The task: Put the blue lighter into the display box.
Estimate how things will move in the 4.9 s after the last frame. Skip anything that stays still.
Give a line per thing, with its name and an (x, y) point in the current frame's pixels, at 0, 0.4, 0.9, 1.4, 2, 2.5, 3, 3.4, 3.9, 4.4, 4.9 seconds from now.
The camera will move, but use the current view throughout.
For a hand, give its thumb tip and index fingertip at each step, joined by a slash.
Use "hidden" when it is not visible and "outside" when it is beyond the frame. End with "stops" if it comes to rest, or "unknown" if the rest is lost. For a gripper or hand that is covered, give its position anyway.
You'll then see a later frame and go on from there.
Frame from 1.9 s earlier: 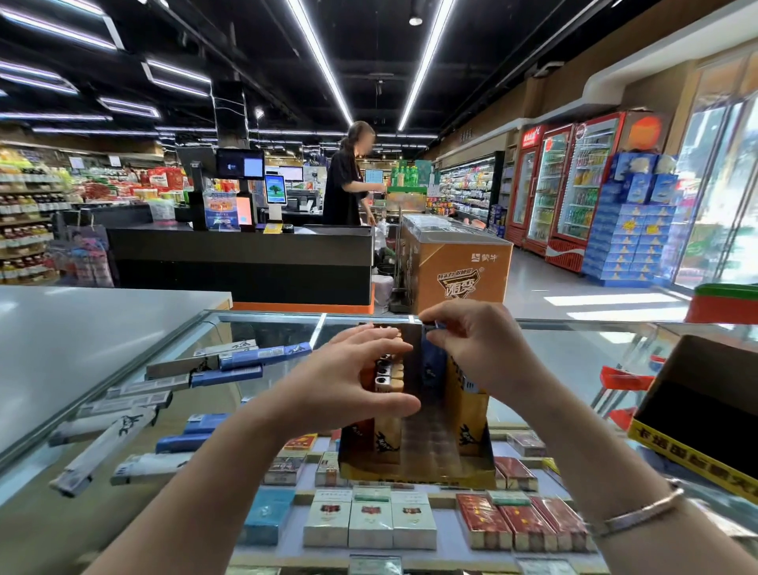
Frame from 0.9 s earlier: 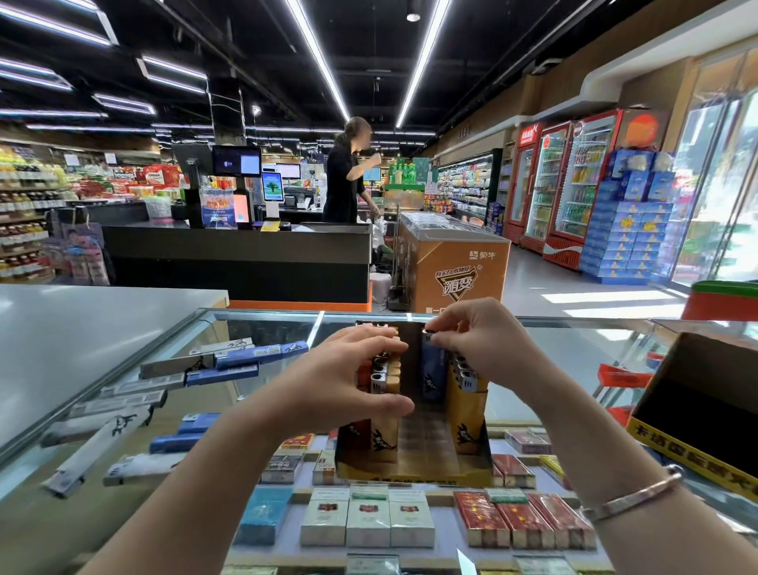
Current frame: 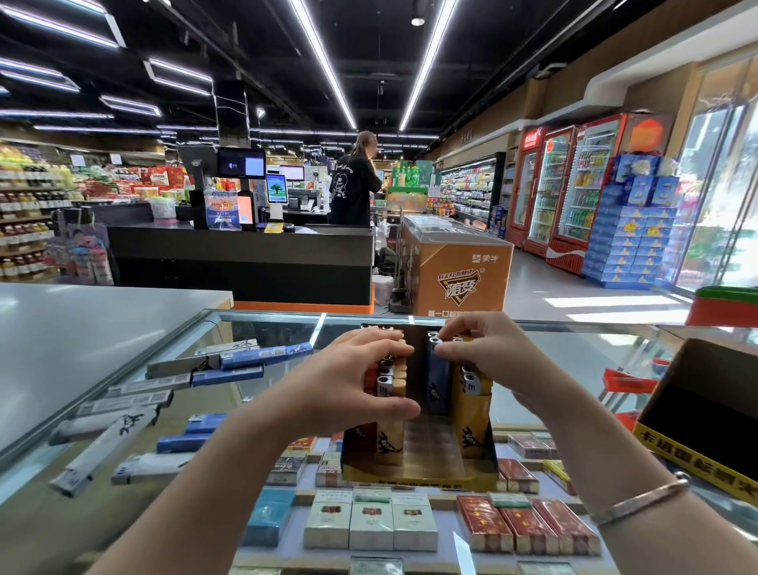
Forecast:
blue lighter: (438, 372) (436, 370) (437, 368) (438, 370) (428, 370) stops
blue lighter: (208, 423) (208, 423) (208, 423) (208, 423) (208, 423) (208, 423) (237, 425) (251, 421) (256, 403) (271, 366) (361, 264)
white lighter: (154, 467) (154, 467) (154, 467) (154, 467) hidden hidden hidden hidden (172, 471) (205, 445) (356, 319)
blue lighter: (185, 443) (185, 443) (185, 443) (185, 443) (185, 443) (185, 443) (229, 440) (242, 436) (249, 419) (253, 410) (322, 275)
left hand: (420, 407)/(419, 342) (421, 407)/(421, 343) (420, 407)/(422, 344) (420, 407)/(419, 342) (291, 381)/(301, 329) (175, 472)/(190, 448) (228, 444)/(234, 411) (242, 425)/(249, 413) (249, 426)/(255, 407) (287, 391)/(280, 387) (359, 249)/(364, 262)
right hand: (430, 348)/(432, 345) (426, 340)/(430, 337) (429, 339)/(428, 342) (445, 343)/(434, 347) (428, 348)/(416, 340) (428, 351)/(414, 342) (426, 349)/(412, 343) (427, 350)/(412, 342) (426, 346)/(413, 340) (425, 344)/(412, 343) (418, 313)/(414, 314)

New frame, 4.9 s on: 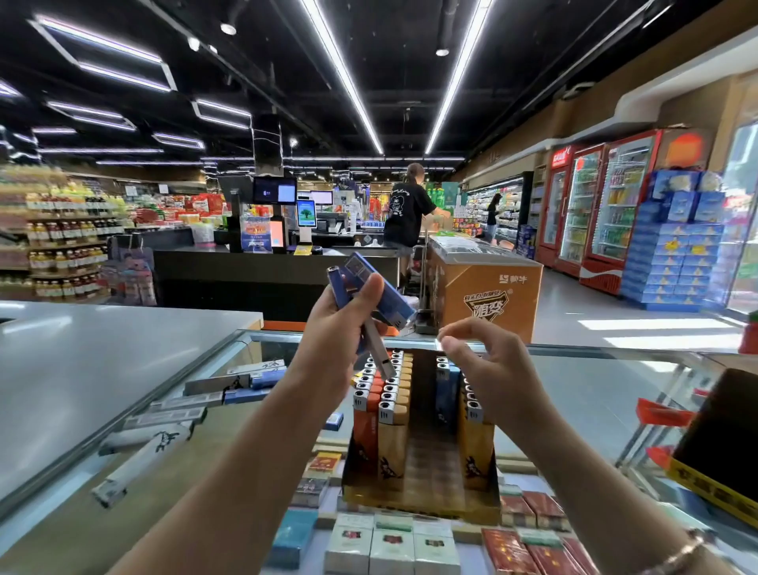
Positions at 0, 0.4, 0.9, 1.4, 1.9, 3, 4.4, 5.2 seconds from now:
blue lighter: (381, 292) (396, 311) (445, 336) (445, 391) (444, 399) stops
white lighter: (375, 344) (392, 373) (348, 360) (377, 336) (399, 325) (427, 353) (421, 381) (421, 381)
blue lighter: (345, 302) (359, 317) (323, 318) (327, 328) (342, 331) (341, 326) (351, 322) (422, 325)
left hand: (380, 277)/(384, 289) (401, 301)/(409, 308) (346, 285)/(354, 314) (356, 305)/(355, 320) (377, 321)/(373, 313) (356, 293)/(364, 336) (371, 309)/(344, 295) (407, 332)/(419, 336)
right hand: (437, 337)/(433, 339) (408, 356)/(406, 323) (447, 326)/(446, 316) (441, 369)/(435, 356) (438, 369)/(431, 372) (433, 332)/(424, 314) (444, 340)/(424, 330) (453, 324)/(453, 306)

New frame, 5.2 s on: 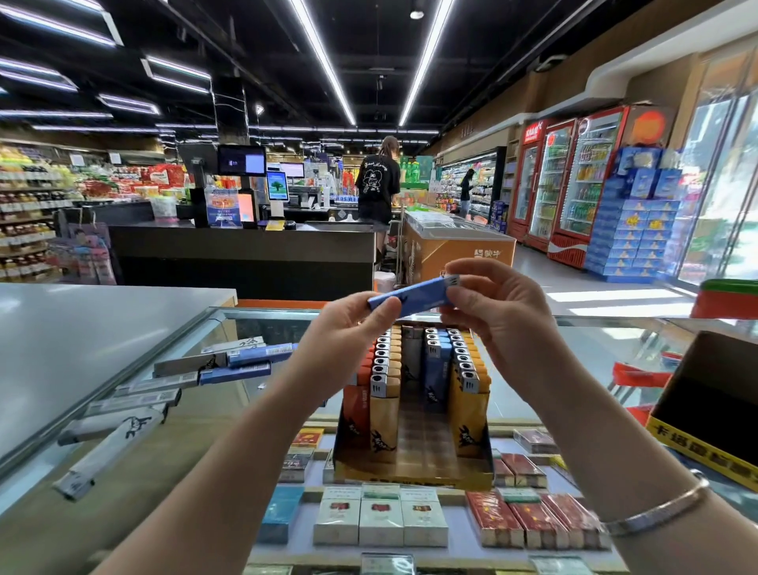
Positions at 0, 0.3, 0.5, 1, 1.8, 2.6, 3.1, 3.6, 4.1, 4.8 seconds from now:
blue lighter: (413, 295) (443, 329) (433, 371) (436, 376) stops
blue lighter: (272, 351) (272, 351) (272, 351) (272, 351) (272, 351) (272, 351) (299, 346) (305, 347) (363, 266) (426, 268)
blue lighter: (249, 357) (249, 357) (249, 357) (249, 357) (249, 357) (249, 357) (274, 354) (297, 352) (330, 282) (362, 312)
blue lighter: (308, 396) (308, 396) (308, 396) (308, 396) (308, 396) (291, 368) (298, 355) (310, 334) (332, 296) (335, 313)
left hand: (399, 303)/(410, 307) (400, 349)/(415, 314) (401, 346)/(419, 332) (395, 345)/(415, 333) (349, 324)/(373, 302) (290, 373)/(301, 366) (300, 353)/(297, 338) (302, 363)/(304, 352) (368, 279)/(361, 275) (358, 277)/(373, 282)
right hand: (446, 293)/(447, 274) (448, 303)/(437, 284) (426, 338)/(409, 323) (432, 347)/(420, 338) (427, 341)/(416, 332) (424, 340)/(412, 340) (423, 342)/(411, 339) (424, 340)/(411, 339) (425, 331)/(415, 329) (442, 297)/(446, 287)

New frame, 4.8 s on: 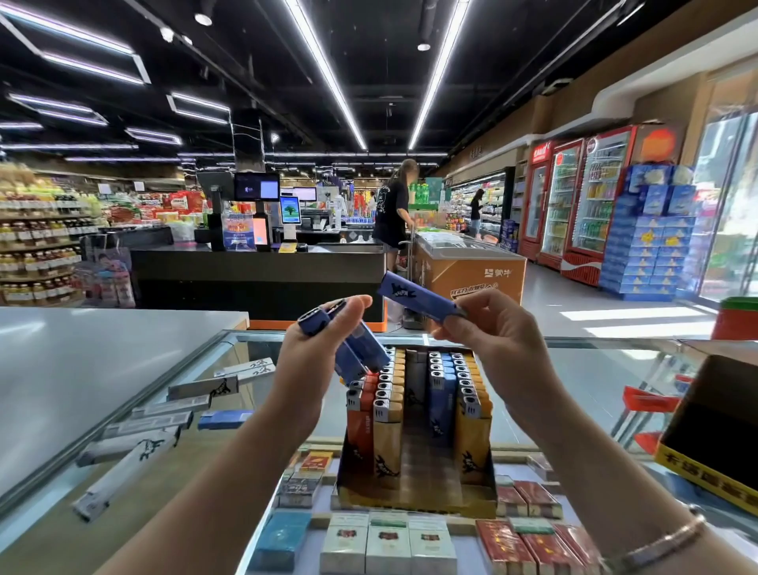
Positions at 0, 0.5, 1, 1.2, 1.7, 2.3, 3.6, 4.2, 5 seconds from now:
blue lighter: (422, 299) (434, 358) (430, 400) (434, 409) (434, 412) (442, 420) (442, 419) hidden hidden
blue lighter: (362, 340) (370, 317) (381, 313) (379, 312) (380, 323) (389, 327) (429, 352) (439, 422) (442, 433)
blue lighter: (333, 345) (324, 346) (332, 344) (333, 344) (332, 347) (335, 345) (347, 341) (367, 355) (384, 338)
left hand: (361, 305)/(376, 309) (349, 319)/(354, 316) (368, 331)/(364, 320) (368, 327)/(365, 320) (369, 326)/(366, 324) (377, 330)/(372, 332) (366, 309)/(381, 340) (381, 321)/(372, 335) (385, 344)/(368, 330)
right hand: (443, 323)/(447, 313) (442, 330)/(438, 312) (418, 370)/(405, 359) (418, 375)/(405, 367) (420, 374)/(413, 366) (427, 382)/(417, 375) (446, 329)/(443, 314) (420, 391)/(408, 383) (420, 402)/(423, 385)

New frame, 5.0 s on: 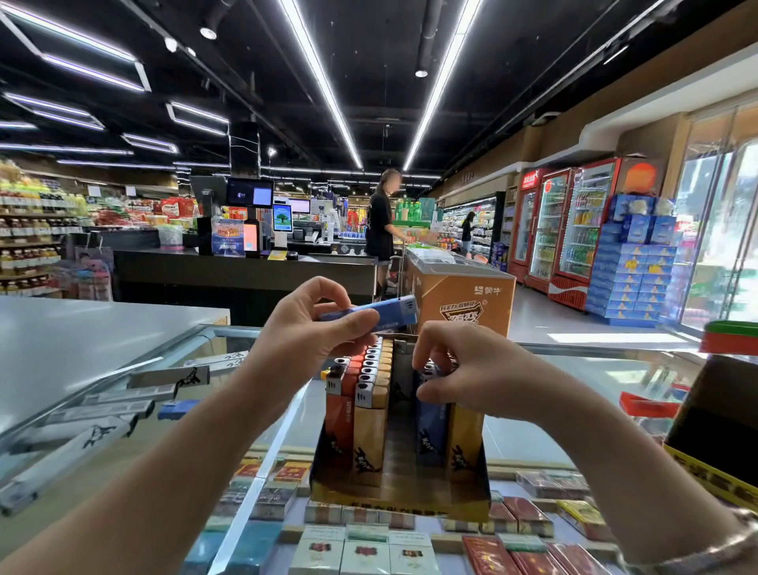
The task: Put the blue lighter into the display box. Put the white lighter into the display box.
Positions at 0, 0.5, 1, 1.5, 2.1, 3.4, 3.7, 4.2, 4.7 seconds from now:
blue lighter: (371, 315) (385, 311) (433, 337) (430, 423) (433, 437) (365, 438) stops
white lighter: (101, 411) (101, 411) (101, 411) (101, 411) (101, 411) hidden hidden hidden (199, 403)
white lighter: (130, 395) (130, 395) (130, 395) (130, 395) (130, 395) hidden hidden hidden (206, 386)
left hand: (371, 321)/(354, 309) (389, 333)/(398, 301) (421, 387)/(426, 327) (416, 426)/(428, 378) (415, 424)/(428, 377) (179, 392)/(202, 356) (97, 426)/(113, 413) (135, 433)/(170, 370) (200, 417)/(203, 398)
right hand: (407, 391)/(411, 371) (405, 324)/(415, 309) (442, 301)/(442, 293) (415, 386)/(417, 383) (416, 402)/(417, 387) (346, 381)/(352, 345) (336, 388)/(347, 352) (355, 389)/(340, 369) (351, 389)/(341, 370)

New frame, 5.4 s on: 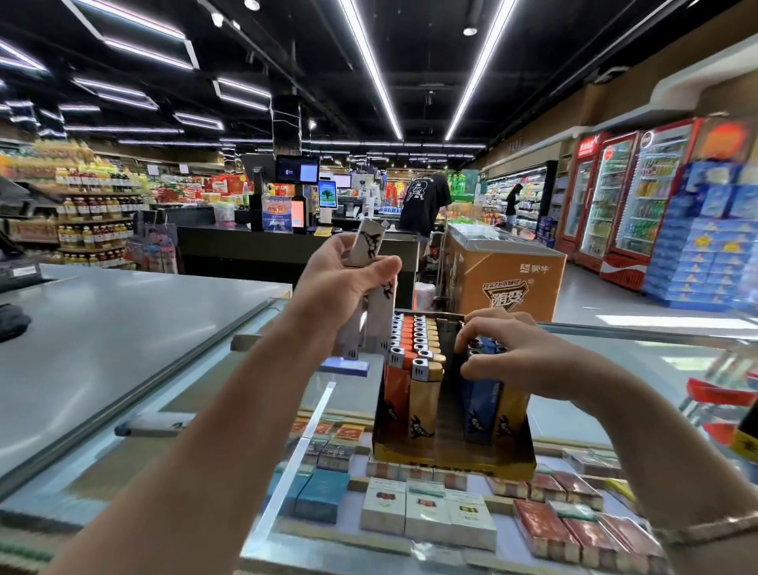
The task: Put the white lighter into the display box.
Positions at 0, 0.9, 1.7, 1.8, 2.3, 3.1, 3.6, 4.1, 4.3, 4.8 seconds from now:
white lighter: (349, 318) (408, 311) (370, 316) (360, 319) (364, 330) (376, 315) (382, 306) (404, 283) (413, 262) (408, 280)
white lighter: (364, 255) (394, 250) (353, 271) (345, 270) (367, 268) (503, 277) (493, 299) (493, 313) (485, 321) (466, 317)
white lighter: (380, 308) (505, 262) (454, 343) (454, 346) (452, 348) (456, 356) stops
left hand: (398, 261)/(381, 245) (390, 240)/(395, 238) (346, 241)/(357, 265) (341, 240)/(354, 267) (374, 242)/(346, 242) (460, 258)/(450, 247) (351, 243)/(336, 226) (358, 251)/(353, 234) (376, 263)/(383, 250) (395, 284)/(398, 273)
right hand: (459, 370)/(447, 360) (522, 266)/(520, 253) (448, 318)/(438, 311) (443, 325)/(436, 321) (460, 318)/(445, 328) (481, 282)/(477, 260) (495, 280)/(491, 269) (491, 284)/(484, 251) (480, 292)/(474, 260) (464, 287)/(453, 272)

